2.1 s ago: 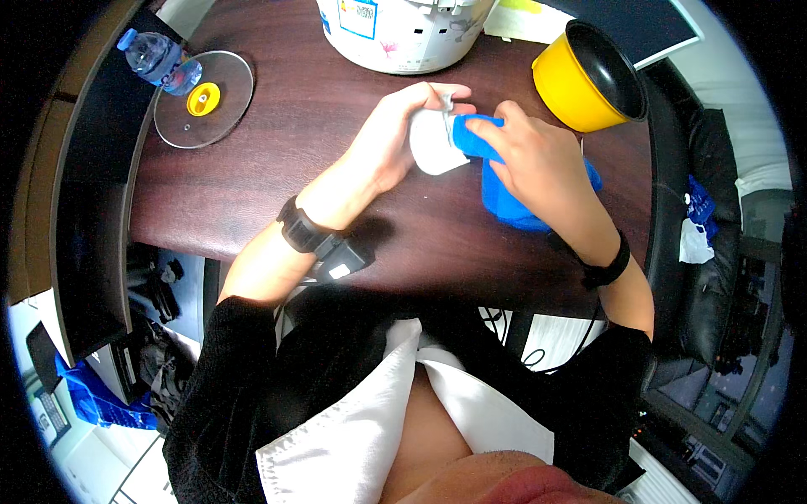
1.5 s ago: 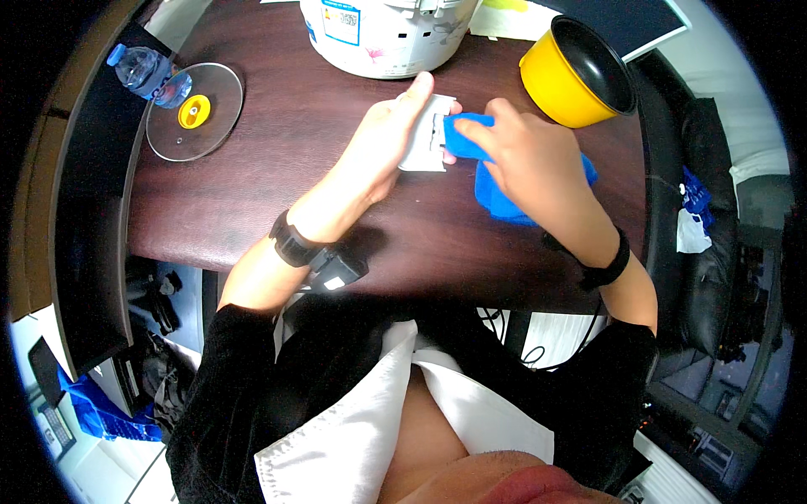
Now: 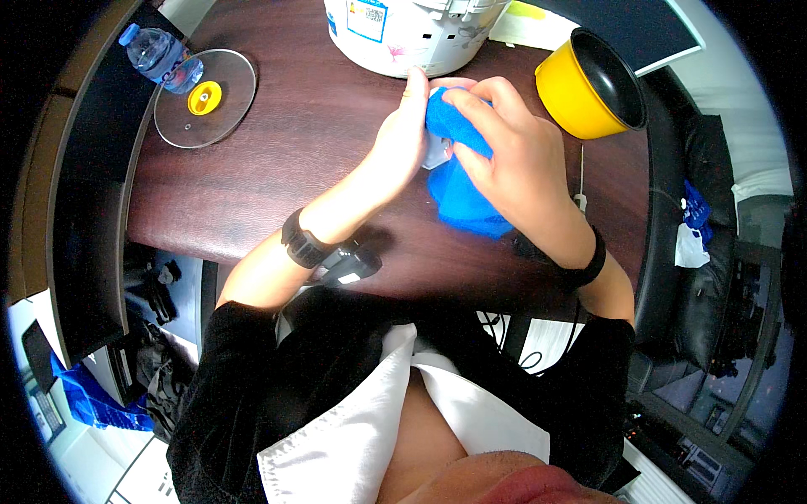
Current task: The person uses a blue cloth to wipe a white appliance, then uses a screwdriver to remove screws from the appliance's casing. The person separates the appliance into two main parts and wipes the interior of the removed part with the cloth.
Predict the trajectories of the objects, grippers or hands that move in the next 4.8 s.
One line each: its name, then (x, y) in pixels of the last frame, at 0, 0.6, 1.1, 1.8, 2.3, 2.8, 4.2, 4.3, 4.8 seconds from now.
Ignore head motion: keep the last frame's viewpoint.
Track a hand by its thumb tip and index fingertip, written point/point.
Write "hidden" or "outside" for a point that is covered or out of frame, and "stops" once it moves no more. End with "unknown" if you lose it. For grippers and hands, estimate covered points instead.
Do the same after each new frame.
blue cloth: (464, 176) (465, 182) (434, 148) (410, 160) (470, 133) (471, 175) (490, 131) (506, 116) (443, 154)
white plastic hinge cover: (435, 141) (420, 108) (405, 120) (364, 129) (374, 134) (405, 124) (454, 108) (452, 100) (412, 122)
left hand: (407, 63)/(470, 86) (389, 45)/(456, 75) (374, 54)/(436, 60) (333, 66)/(358, 87) (315, 47)/(323, 97) (381, 115)/(375, 70) (438, 137)/(468, 91) (440, 128)/(469, 85) (371, 47)/(451, 57)
right hand: (460, 142)/(448, 96) (463, 178)/(443, 132) (416, 124)/(441, 80) (410, 162)/(406, 106) (469, 122)/(467, 73) (472, 129)/(479, 89) (491, 89)/(521, 59) (518, 69)/(550, 43) (431, 132)/(459, 78)

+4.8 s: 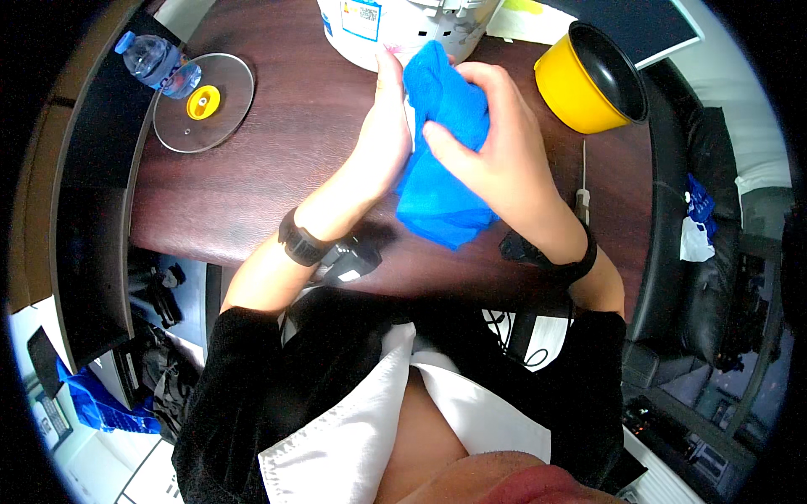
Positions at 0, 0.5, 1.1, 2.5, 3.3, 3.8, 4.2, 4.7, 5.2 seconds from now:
blue cloth: (441, 151) (441, 159) (461, 168) (439, 170) (445, 170) (460, 160) (536, 130) (484, 155) (546, 136)
white plastic hinge cover: (410, 120) (412, 111) hidden (402, 112) (414, 121) (432, 122) (443, 114) (432, 117) (434, 112)
left hand: (366, 45)/(448, 54) (381, 51)/(453, 68) (418, 67)/(467, 80) (379, 54)/(420, 67) (399, 64)/(430, 70) (424, 77)/(447, 89) (444, 67)/(435, 88) (453, 90)/(439, 101) (434, 67)/(428, 79)
right hand: (429, 129)/(456, 74) (424, 146)/(448, 92) (441, 136)/(476, 89) (407, 141)/(442, 93) (416, 147)/(439, 91) (433, 129)/(463, 81) (535, 91)/(570, 67) (467, 109)/(497, 77) (558, 85)/(576, 67)

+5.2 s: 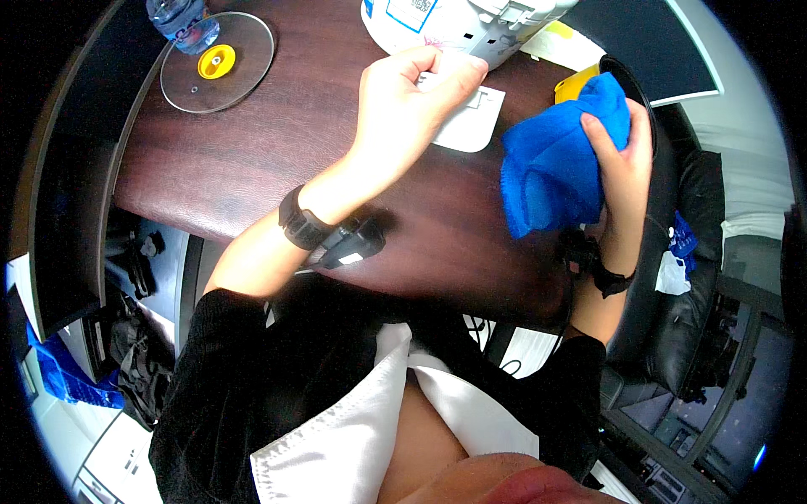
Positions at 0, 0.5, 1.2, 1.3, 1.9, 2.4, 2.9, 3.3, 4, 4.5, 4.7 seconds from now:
blue cloth: (559, 157) (550, 132) (490, 144) stops
white plastic hinge cover: (467, 116) (475, 99) (483, 35) (482, 35) (502, 31) (506, 29) (507, 31) (505, 30) (507, 29) (499, 26) (497, 23)
left hand: (480, 73)/(466, 82) (472, 80)/(466, 83) (472, 25)/outside (472, 25)/outside (516, 21)/outside (507, 18)/outside (506, 16)/outside (505, 15)/outside (508, 16)/outside (481, 30)/outside (470, 24)/outside
right hand: (586, 114)/(604, 100) (537, 118)/(578, 87) (493, 40)/(507, 37) (491, 42)/(507, 39) (496, 41)/(515, 51) (499, 41)/(519, 54) (497, 39)/(516, 51) (494, 39)/(520, 44) (504, 39)/outside (512, 26)/outside (513, 29)/outside

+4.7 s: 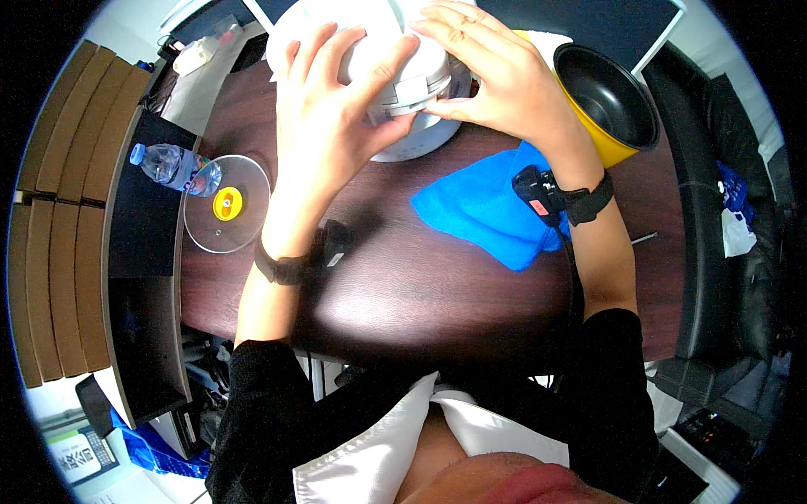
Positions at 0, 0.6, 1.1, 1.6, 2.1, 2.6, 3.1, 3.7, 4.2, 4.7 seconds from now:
left hand: (398, 110)/(423, 45) (404, 112)/(413, 34) (403, 115)/(397, 27) (408, 121)/(398, 27) (417, 110)/(427, 39) (414, 108)/(433, 42) (411, 105)/(415, 28) (425, 100)/(428, 30) (412, 92)/(426, 35) (404, 96)/(415, 30)
right hand: (430, 98)/(424, 18) (434, 81)/(474, 19) (419, 112)/(462, 108) (422, 116)/(466, 106) (428, 93)/(460, 57) (425, 94)/(428, 23) (420, 93)/(425, 26) (419, 79)/(425, 22) (424, 84)/(423, 15) (427, 89)/(434, 15)

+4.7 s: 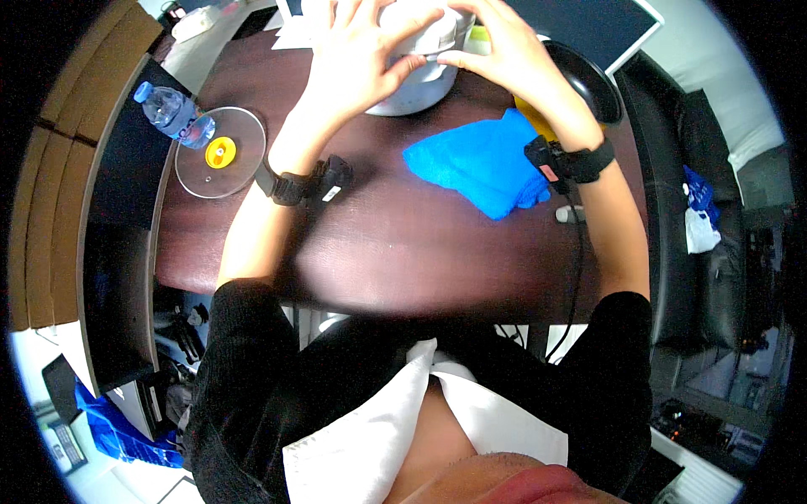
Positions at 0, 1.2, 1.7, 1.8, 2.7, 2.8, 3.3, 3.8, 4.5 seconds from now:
white plastic hinge cover: (429, 58) (428, 66) (425, 64) (423, 64) (419, 63) stops
small silver screw: hidden (446, 166) (447, 166) hidden hidden hidden (431, 63) stops
right hand: (438, 53)/(452, 0) (471, 170)/(464, 154) (454, 170)/(456, 161) (449, 167)/(457, 160) (433, 65)/(440, 70) (430, 64)/(438, 69) (431, 69)/(440, 69) (428, 71)/(441, 67) (430, 65)/(440, 73)

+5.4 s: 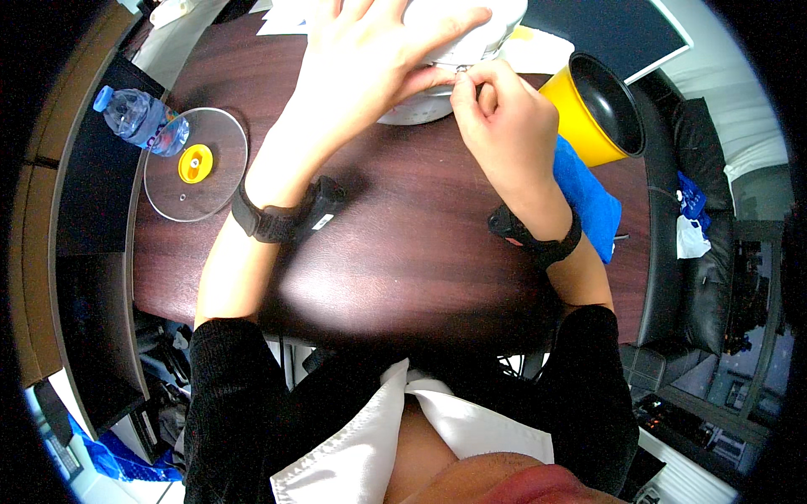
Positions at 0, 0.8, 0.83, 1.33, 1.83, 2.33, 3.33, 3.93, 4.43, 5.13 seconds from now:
screwdriver: (620, 237) (620, 237) (620, 237) (620, 237) (620, 237) (615, 245) (576, 150) (577, 125) (570, 130) (556, 127)
right hand: (456, 79)/(469, 85) (459, 79)/(468, 88) (458, 79)/(467, 88) (482, 73)/(493, 99) (635, 210)/(631, 237) (622, 225)/(616, 233) (527, 128)/(533, 119) (530, 104)/(537, 92) (529, 108)/(530, 91) (510, 105)/(536, 109)

